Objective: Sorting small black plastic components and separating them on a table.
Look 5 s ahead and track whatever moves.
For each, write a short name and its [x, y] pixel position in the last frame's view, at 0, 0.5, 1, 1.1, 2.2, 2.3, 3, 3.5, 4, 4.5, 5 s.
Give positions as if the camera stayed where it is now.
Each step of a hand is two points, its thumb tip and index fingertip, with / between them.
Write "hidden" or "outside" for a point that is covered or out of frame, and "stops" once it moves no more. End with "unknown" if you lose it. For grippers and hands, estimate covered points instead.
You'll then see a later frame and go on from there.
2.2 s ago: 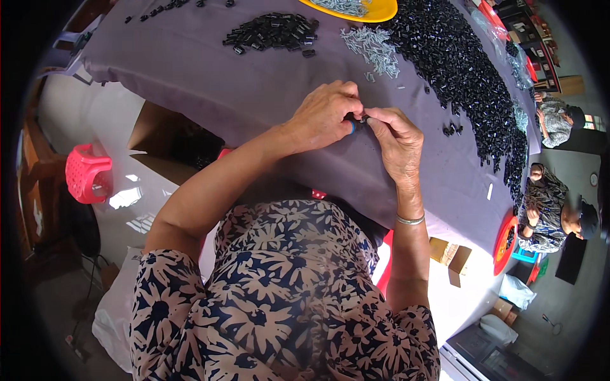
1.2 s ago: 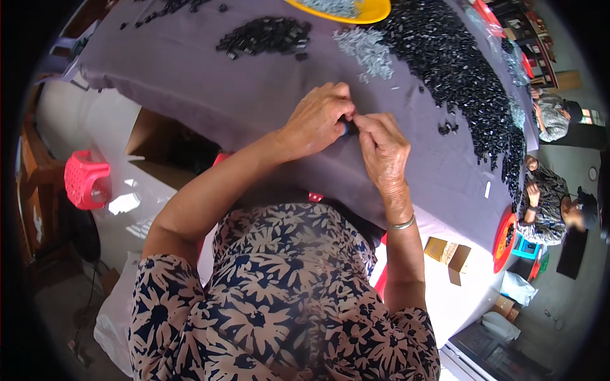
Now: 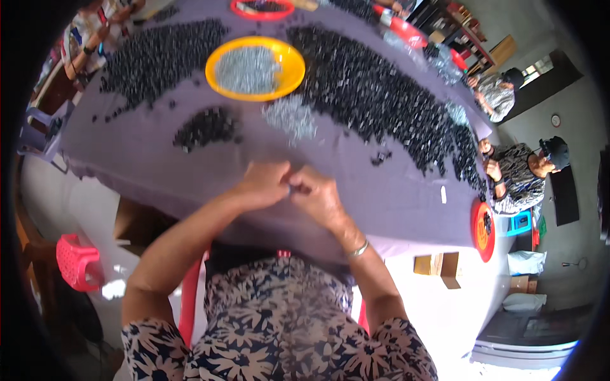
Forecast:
black plastic clip body: hidden hidden hidden hidden hidden hidden [381, 170] [293, 187] [290, 185] [287, 182] [284, 180]
small grey pin: [323, 142] [323, 142] [323, 142] [323, 142] [323, 142] [323, 142] [323, 142] [323, 142] [323, 142] [306, 158] [288, 176]
left hand: [286, 186]/[284, 177] [280, 190]/[286, 183] [281, 183]/[285, 179] [282, 186]/[287, 181] [246, 170]/[255, 160] [227, 155]/[234, 143] [280, 197]/[293, 183] [280, 195]/[292, 169] [271, 189]/[289, 174] [273, 184]/[284, 177] [273, 183]/[283, 179]
right hand: [294, 190]/[294, 181] [298, 188]/[290, 181] [292, 188]/[285, 181] [290, 193]/[287, 185] [383, 182]/[384, 178] [393, 176]/[394, 172] [381, 171]/[383, 168] [297, 189]/[298, 185] [334, 142]/[332, 136] [324, 142]/[322, 140] [294, 175]/[292, 172]

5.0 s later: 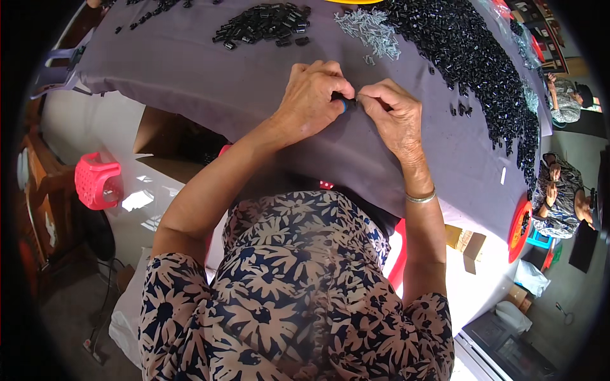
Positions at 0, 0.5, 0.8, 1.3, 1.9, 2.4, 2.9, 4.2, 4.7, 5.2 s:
black plastic clip body: [349, 101] [348, 99] [348, 98] [349, 99] [347, 102] [342, 102] [355, 111] [358, 112] [362, 110] [363, 109]
small grey pin: [357, 97] [353, 94] [354, 93] [353, 96] [351, 98] [350, 100] [363, 109] stops
small black plastic cap: hidden hidden hidden hidden hidden hidden hidden [414, 94] [419, 95] [381, 109]
left hand: [334, 101]/[347, 100] [336, 100]/[347, 99] [332, 97]/[346, 95] [331, 97]/[347, 95] [332, 101]/[346, 97] [327, 102]/[344, 97] [337, 111]/[356, 107] [338, 110]/[356, 106] [342, 108]/[361, 106] [346, 111]/[361, 107]
right hand: [363, 98]/[361, 94] [360, 97]/[359, 94] [362, 93]/[361, 92] [362, 95]/[363, 92] [359, 100]/[358, 96] [398, 99]/[400, 93] [430, 71]/[434, 69] [415, 98]/[417, 90] [420, 100]/[417, 92] [384, 113]/[382, 105]

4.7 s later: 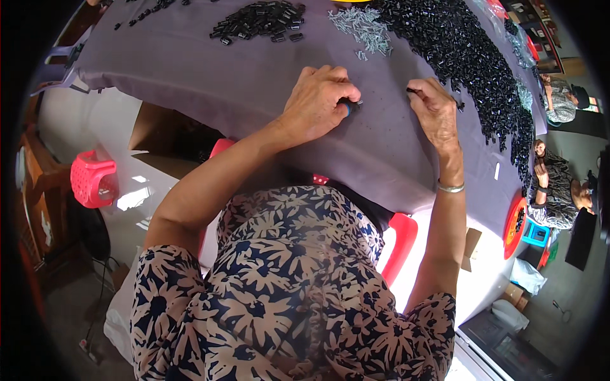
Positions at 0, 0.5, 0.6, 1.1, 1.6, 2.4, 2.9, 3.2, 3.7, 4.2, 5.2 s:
small black plastic cap: [411, 90] [373, 104] [376, 102] [367, 101] [360, 101] hidden hidden hidden hidden hidden hidden
left hand: [335, 103]/[353, 101] [338, 106]/[353, 102] [340, 107]/[352, 103] [343, 108]/[354, 103] [340, 104]/[350, 99] [337, 109]/[346, 105] [346, 107]/[345, 101] [345, 105]/[337, 104] [348, 109]/[337, 111] [345, 102]/[326, 104] [278, 59]/[294, 43]
right hand: [411, 95]/[409, 87] [376, 108]/[373, 99] [376, 107]/[375, 100] [376, 101]/[372, 95] [367, 100]/[365, 93] [360, 107]/[359, 103] [365, 112]/[361, 100] [362, 113]/[361, 100] [356, 114]/[361, 104] [349, 111]/[357, 99] [441, 104]/[442, 102]

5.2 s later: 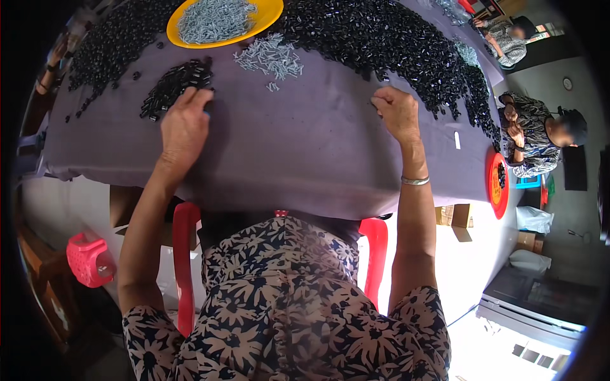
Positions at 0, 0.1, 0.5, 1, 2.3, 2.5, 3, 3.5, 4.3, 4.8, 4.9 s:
black plastic clip body: hidden hidden hidden hidden hidden hidden hidden hidden [318, 105] [300, 123] [297, 128]
left hand: [205, 115]/[213, 96] [193, 108]/[199, 88] [232, 137]/[243, 117] [235, 138]/[243, 122] [231, 136]/[242, 121] [235, 138]/[242, 122] [236, 138]/[244, 122] [236, 138]/[244, 122] [256, 133]/[276, 110] [286, 133]/[294, 106] [288, 134]/[291, 110]
right hand: [376, 97]/[377, 95] [388, 94]/[389, 91] [405, 87]/[404, 83] [375, 103]/[376, 98] [400, 95]/[397, 88] [381, 98]/[380, 93] [366, 91]/[365, 87] [364, 86]/[359, 82] [320, 107]/[319, 103] [306, 126]/[303, 119] [303, 131]/[300, 125]

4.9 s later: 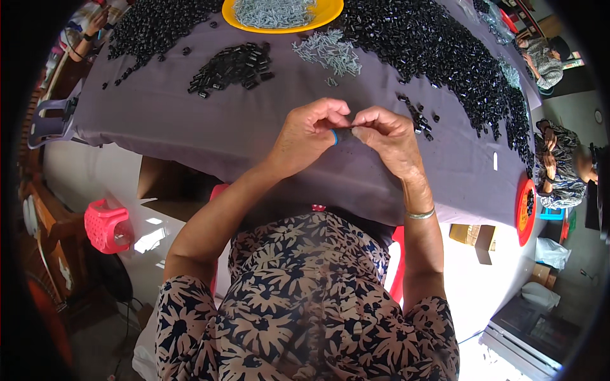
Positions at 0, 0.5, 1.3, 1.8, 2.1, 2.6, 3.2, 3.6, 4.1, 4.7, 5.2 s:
black plastic clip body: [350, 127] [344, 137] [318, 109] [317, 111] [321, 111] [322, 113] [319, 115] [319, 114] [324, 113] [317, 116] [322, 114]
small grey pin: hidden hidden hidden hidden [343, 83] [328, 106] [322, 112] [324, 111] [327, 110] hidden hidden
left hand: [341, 131]/[347, 108] [345, 140]/[350, 131] [296, 114]/[315, 101] [297, 114]/[314, 103] [300, 116]/[317, 105] [307, 118]/[320, 113] [302, 118]/[315, 111] [306, 119]/[316, 113] [306, 117]/[319, 112] [310, 121]/[313, 114] [313, 122]/[316, 115]
right hand: [355, 131]/[354, 124] [345, 142]/[344, 133] [334, 85]/[336, 80] [334, 82]/[332, 78] [344, 83]/[344, 79] [334, 108]/[333, 103] [332, 109]/[330, 105] [332, 113]/[324, 108] [343, 103]/[338, 96] [324, 111]/[328, 109] [327, 103]/[330, 102]

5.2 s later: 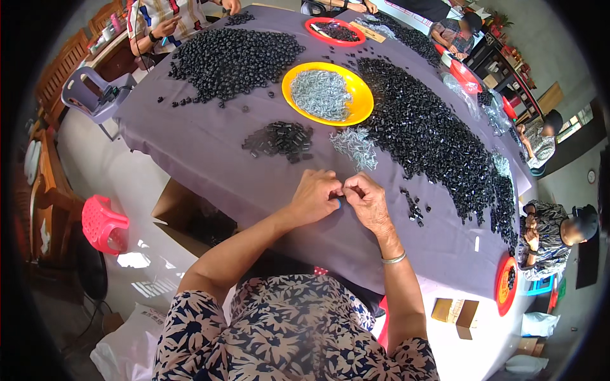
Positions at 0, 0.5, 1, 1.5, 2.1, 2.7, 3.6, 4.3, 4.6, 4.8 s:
black plastic clip body: [341, 195] [356, 184] [351, 187] [347, 185] [343, 187] [346, 183] [340, 181] [333, 174] [324, 173] [326, 172]
left hand: [332, 200]/[336, 195] [345, 191]/[357, 170] [345, 188]/[348, 179] [342, 185]/[349, 171] [331, 190]/[348, 163] [332, 183]/[343, 161] [329, 182]/[340, 171] [319, 171]/[333, 156] [313, 173]/[327, 159] [316, 175]/[327, 159]
right hand: [347, 187]/[349, 187] [361, 179]/[360, 179] [355, 186]/[354, 187] [351, 185]/[349, 186] [347, 183]/[343, 192] [358, 173]/[350, 186] [345, 186]/[346, 180] [344, 187]/[346, 180] [336, 183]/[342, 178] [338, 181]/[341, 178]

